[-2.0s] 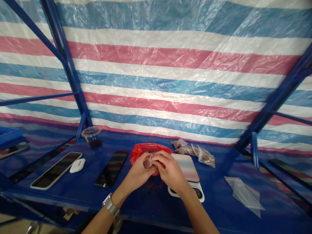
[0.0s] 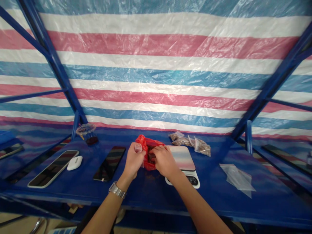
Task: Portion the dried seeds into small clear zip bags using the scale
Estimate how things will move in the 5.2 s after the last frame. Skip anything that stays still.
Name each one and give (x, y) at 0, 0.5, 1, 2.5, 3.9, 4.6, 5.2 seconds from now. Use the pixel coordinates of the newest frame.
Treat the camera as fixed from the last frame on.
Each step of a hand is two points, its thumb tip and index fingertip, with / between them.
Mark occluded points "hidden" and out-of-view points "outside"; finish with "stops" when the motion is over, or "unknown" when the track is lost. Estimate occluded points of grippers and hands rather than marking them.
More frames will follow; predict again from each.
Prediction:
small clear zip bag: hidden (137, 156) (134, 156) (140, 162) (133, 150) (135, 146) (133, 145)
small clear scoop cup: hidden hidden (147, 151) (143, 156) hidden hidden hidden
right hand: (155, 158)/(150, 155) (153, 158)/(148, 154) (151, 152)/(147, 148) (150, 164)/(137, 154) (153, 154)/(146, 150) (161, 154)/(154, 148) (157, 153)/(152, 145)

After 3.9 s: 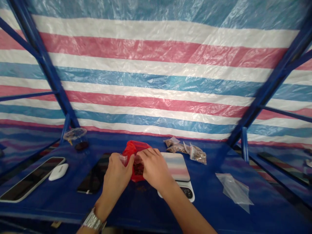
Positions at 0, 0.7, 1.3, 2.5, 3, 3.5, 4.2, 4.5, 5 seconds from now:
small clear zip bag: (123, 159) (126, 154) (125, 154) (129, 158) (122, 158) (129, 160) (139, 164) (141, 164) (130, 162)
red plastic bag of seeds: (136, 160) (139, 162) (136, 159) (137, 154) (137, 159) (131, 156) stops
small clear scoop cup: hidden hidden hidden hidden hidden (150, 157) (149, 154) (141, 160) (149, 146)
left hand: (131, 157)/(123, 159) (131, 155)/(131, 155) (130, 154)/(129, 154) (132, 150)/(131, 149) (132, 150)/(132, 150) unknown
right hand: (145, 164)/(137, 159) (154, 164)/(147, 156) (150, 162)/(145, 154) (150, 166)/(144, 156) (149, 166)/(144, 158) (152, 162)/(147, 156) (153, 156)/(146, 152) (150, 162)/(137, 159) (152, 151)/(145, 144)

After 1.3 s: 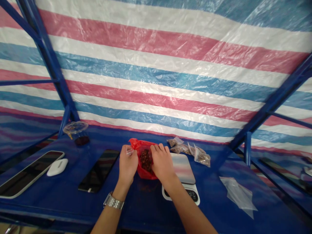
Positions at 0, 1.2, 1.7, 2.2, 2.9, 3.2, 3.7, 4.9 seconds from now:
small clear zip bag: (130, 151) (134, 156) (127, 156) (134, 159) (145, 163) (147, 163) (137, 161) (131, 162)
red plastic bag of seeds: (145, 159) (146, 152) (144, 155) (147, 156) stops
small clear scoop cup: hidden hidden hidden (155, 156) (157, 154) (149, 159) (158, 145) (156, 161)
right hand: (155, 161)/(150, 152) (155, 165)/(149, 155) (154, 165)/(150, 156) (157, 161)/(152, 154) (161, 156)/(154, 151) (158, 162)/(146, 159) (161, 151)/(155, 143) (161, 167)/(152, 161)

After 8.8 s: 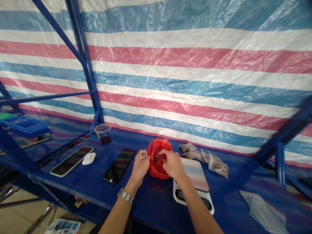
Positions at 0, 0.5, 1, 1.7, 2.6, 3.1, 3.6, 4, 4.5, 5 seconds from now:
small clear zip bag: (143, 155) (148, 156) (148, 156) (142, 154) (147, 155) (145, 152) (141, 156) (148, 160) (159, 153) (147, 157)
small clear scoop cup: (160, 157) (153, 151) (152, 149) (160, 155) (151, 149) (154, 148) (164, 156) hidden hidden hidden
left hand: (147, 157)/(148, 157) (151, 157)/(150, 157) (151, 157)/(151, 156) (147, 155)/(148, 155) (151, 157)/(151, 154) (149, 149)/(148, 145) (149, 146)/(145, 145) (151, 145)/(155, 144) (155, 145)/(160, 149) (148, 146)/(147, 157)
right hand: (165, 161)/(158, 156) (159, 153)/(152, 149) (159, 150)/(152, 148) (164, 157)/(158, 154) (158, 150)/(149, 148) (156, 152)/(150, 144) (169, 152)/(164, 153) (151, 160)/(150, 156) (167, 152)/(163, 153) (165, 156)/(160, 152)

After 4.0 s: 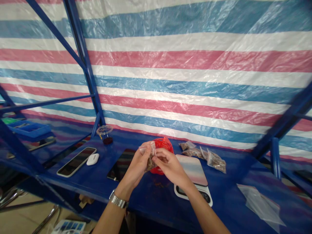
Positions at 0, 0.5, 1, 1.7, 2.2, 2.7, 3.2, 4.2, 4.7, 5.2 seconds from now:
small clear zip bag: (150, 157) (160, 151) (148, 156) (150, 156) (151, 156) (153, 161) (152, 157) (156, 156) (172, 157) (164, 152)
red plastic bag of seeds: (160, 152) (160, 152) (159, 156) (162, 158) (163, 157) (162, 156) (159, 150) stops
small clear scoop cup: hidden hidden hidden hidden hidden (166, 154) (164, 151) (160, 148) (177, 145) (176, 146)
left hand: (152, 143)/(156, 143) (156, 144)/(160, 147) (149, 145)/(148, 156) (153, 158)/(153, 158) (155, 156)/(154, 156) (156, 153)/(156, 153) (155, 151)/(154, 153) (151, 147)/(152, 147) (169, 150)/(172, 150) (169, 154)/(165, 148)
right hand: (153, 157)/(151, 154) (167, 149)/(163, 151) (166, 154)/(160, 151) (163, 152)/(166, 151) (165, 154)/(165, 153) (171, 159)/(164, 152) (168, 155)/(164, 152) (162, 150)/(161, 148) (177, 147)/(177, 144) (178, 150)/(177, 144)

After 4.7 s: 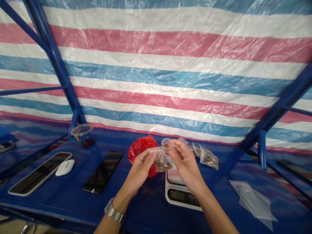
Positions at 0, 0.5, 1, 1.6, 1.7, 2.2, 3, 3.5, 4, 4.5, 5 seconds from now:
small clear zip bag: (161, 160) (153, 154) (147, 154) (139, 150) (144, 153) (178, 163) (186, 169) (186, 169) (185, 169) (179, 162) (163, 164)
small clear scoop cup: (168, 145) (166, 147) (156, 148) hidden hidden hidden (146, 149) (146, 149) (146, 149) (146, 149) hidden
left hand: (158, 151)/(162, 151) (159, 156)/(154, 149) (155, 154)/(150, 144) (136, 145)/(135, 140) (142, 147)/(144, 143) (152, 149)/(153, 146) (155, 157)/(158, 157) (156, 156)/(159, 158) (157, 157)/(159, 159) (162, 159)/(162, 155) (160, 157)/(161, 152)
right hand: (168, 149)/(168, 144) (168, 151)/(168, 143) (163, 150)/(152, 146) (149, 148)/(147, 141) (149, 148)/(148, 142) (179, 150)/(177, 152) (207, 147)/(201, 147) (201, 148)/(196, 149) (183, 157)/(181, 154) (180, 155)/(176, 150) (172, 158)/(168, 155)

